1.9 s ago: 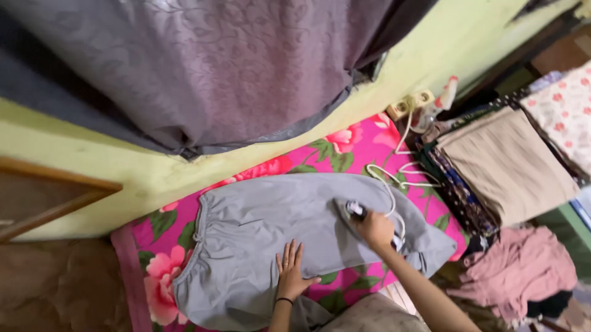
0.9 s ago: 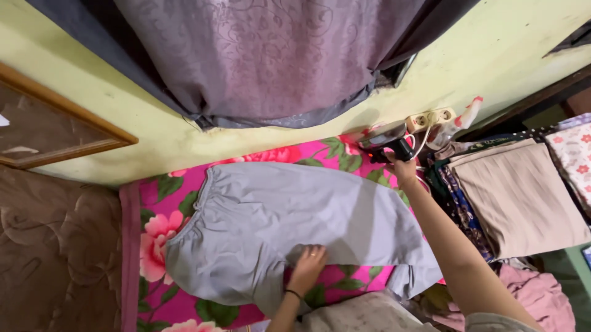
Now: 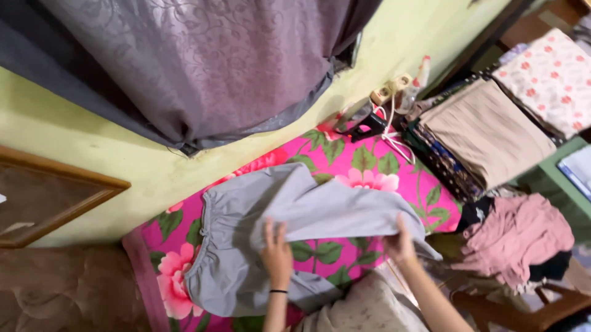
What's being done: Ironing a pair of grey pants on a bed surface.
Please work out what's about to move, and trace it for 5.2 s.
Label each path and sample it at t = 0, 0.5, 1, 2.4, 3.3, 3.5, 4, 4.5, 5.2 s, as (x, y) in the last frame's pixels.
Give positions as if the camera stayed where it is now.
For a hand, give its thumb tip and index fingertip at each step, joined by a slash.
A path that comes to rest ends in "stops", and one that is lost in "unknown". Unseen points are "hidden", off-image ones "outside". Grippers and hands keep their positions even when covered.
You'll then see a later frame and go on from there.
grey pants: (286, 217) (240, 209) (284, 225) (287, 211) (273, 213) (274, 216) (274, 208) (278, 212) (281, 216)
black electric iron with white cord: (362, 121) (362, 121) (362, 121) (362, 115) (308, 179) (306, 184) (315, 186) (363, 180) (357, 203)
left hand: (282, 242)/(283, 224) (166, 247)/(153, 222) (249, 278)/(253, 259) (288, 207)/(278, 185) (289, 246)/(260, 231) (288, 248)/(260, 233) (278, 246)/(262, 232) stops
right hand: (401, 216)/(386, 214) (388, 125)/(379, 116) (414, 213)/(413, 210) (371, 137)/(377, 124) (295, 183)/(308, 176) (293, 188)/(307, 182) (303, 191)/(317, 183) (350, 182)/(367, 176) (346, 212)/(359, 202)

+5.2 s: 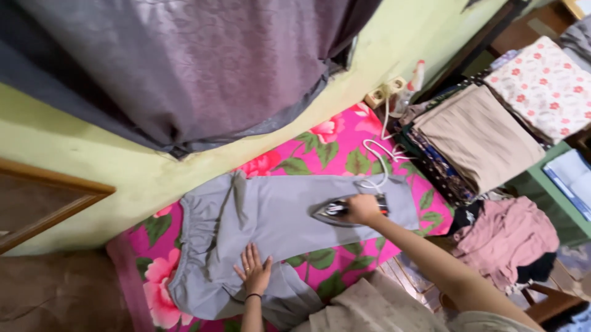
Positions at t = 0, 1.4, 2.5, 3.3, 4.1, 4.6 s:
black electric iron with white cord: (349, 211) (346, 213) (370, 192) (325, 195) (308, 235) (405, 227)
left hand: (272, 256)/(253, 242) (277, 260)/(251, 245) (279, 260)/(250, 244) (277, 259)/(248, 243) (260, 254)/(249, 242) (272, 260)/(246, 244)
right hand: (338, 220)/(350, 210) (332, 228)/(342, 207) (352, 197)/(364, 186) (314, 198)/(321, 190) (299, 245)/(307, 236) (389, 236)/(399, 222)

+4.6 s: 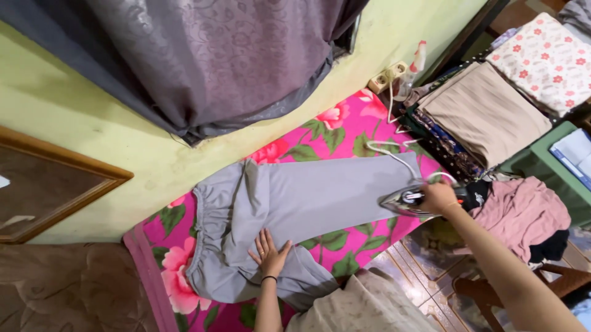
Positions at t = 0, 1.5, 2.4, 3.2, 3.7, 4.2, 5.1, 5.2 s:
grey pants: (282, 208) (289, 211) (285, 210) (287, 210) (286, 209) (281, 203) (287, 196) (285, 196)
black electric iron with white cord: (423, 200) (409, 181) (330, 201) (394, 158) (363, 104) (357, 104) (352, 111) (352, 111)
left hand: (291, 241)/(264, 228) (286, 239)/(270, 228) (287, 238)/(271, 228) (288, 238)/(272, 227) (295, 235)/(275, 226) (300, 238)/(272, 222) (226, 266)/(199, 268) (224, 265)/(196, 279)
right hand: (408, 210)/(416, 197) (395, 196)/(397, 182) (320, 220)/(336, 212) (402, 152)/(399, 144) (370, 109)/(372, 102) (367, 120)/(371, 109) (362, 207)/(354, 213) (378, 183)/(363, 197)

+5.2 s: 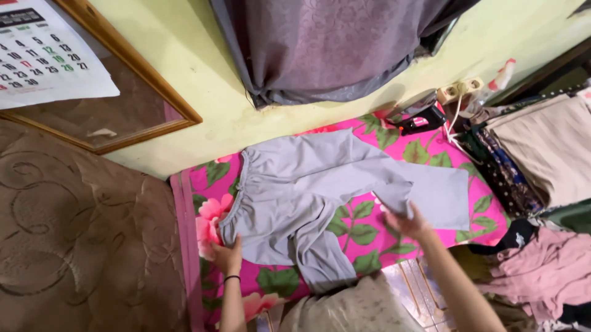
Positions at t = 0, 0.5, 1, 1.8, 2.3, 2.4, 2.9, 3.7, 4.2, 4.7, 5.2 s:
grey pants: (314, 186) (314, 185) (311, 184) (329, 177) (323, 183) (321, 181) (321, 186) (321, 191) (320, 196) (319, 200) (319, 186)
left hand: (239, 235)/(209, 240) (225, 226)/(232, 220) (215, 196)/(223, 191) (226, 217)/(224, 214) (213, 216)/(206, 206) (221, 215)/(213, 206) (224, 224)/(217, 210) (223, 219)/(215, 214) (238, 222)/(231, 222) (251, 189)/(248, 194) (253, 175)/(249, 169)
right hand: (410, 199)/(389, 210) (331, 274)/(338, 268) (339, 271)/(338, 263) (426, 203)/(429, 204) (503, 202)/(504, 200) (505, 193)/(504, 190) (395, 234)/(392, 230) (418, 230)/(417, 224) (395, 218)/(404, 207) (388, 208)/(382, 214) (379, 139)/(374, 138)

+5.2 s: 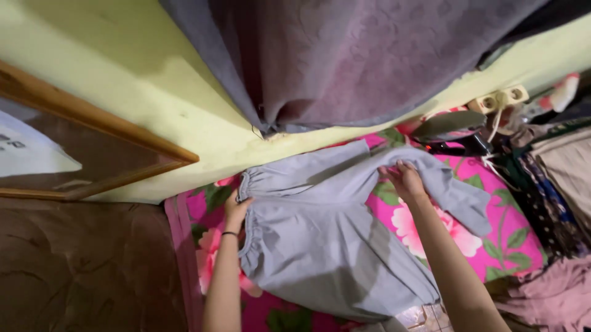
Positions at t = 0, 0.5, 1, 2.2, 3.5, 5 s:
grey pants: (328, 212) (327, 214) (325, 220) (337, 210) (326, 221) (331, 198)
black electric iron with white cord: (452, 134) (452, 134) (452, 134) (452, 134) (452, 134) (401, 247)
left hand: (255, 197)/(251, 188) (256, 242)/(235, 238) (238, 245)/(233, 236) (371, 292)/(373, 291) (265, 265)/(257, 266) (276, 212)/(260, 209)
right hand: (398, 162)/(393, 161) (424, 240)/(423, 242) (445, 290)/(445, 288) (456, 255)/(453, 258) (387, 215)/(388, 211) (384, 248)/(403, 244)

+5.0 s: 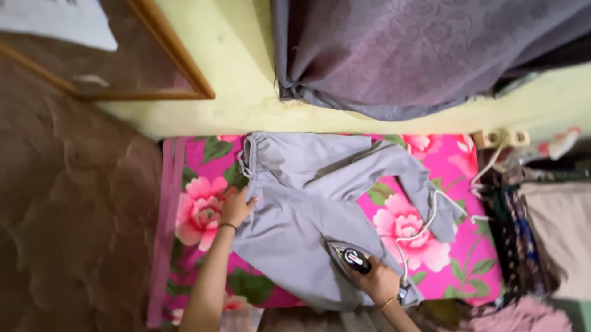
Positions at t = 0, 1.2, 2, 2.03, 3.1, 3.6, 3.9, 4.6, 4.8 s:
black electric iron with white cord: (365, 269) (285, 206) (394, 291) (391, 287) (288, 218) (388, 302) (345, 290) (297, 273) (353, 314)
left hand: (258, 201)/(244, 194) (247, 188)/(247, 185) (251, 184)/(251, 185) (251, 184)/(251, 185) (249, 182)/(248, 183) (243, 203)/(230, 197) (237, 190)/(233, 186) (232, 189)/(232, 188) (232, 188)/(236, 189)
right hand: (349, 265)/(368, 266) (266, 199)/(280, 200) (380, 276)/(401, 288) (376, 273)/(398, 283) (274, 213)/(286, 214) (378, 304)/(394, 298) (332, 292)/(344, 284) (284, 276)/(295, 270) (342, 327)/(349, 315)

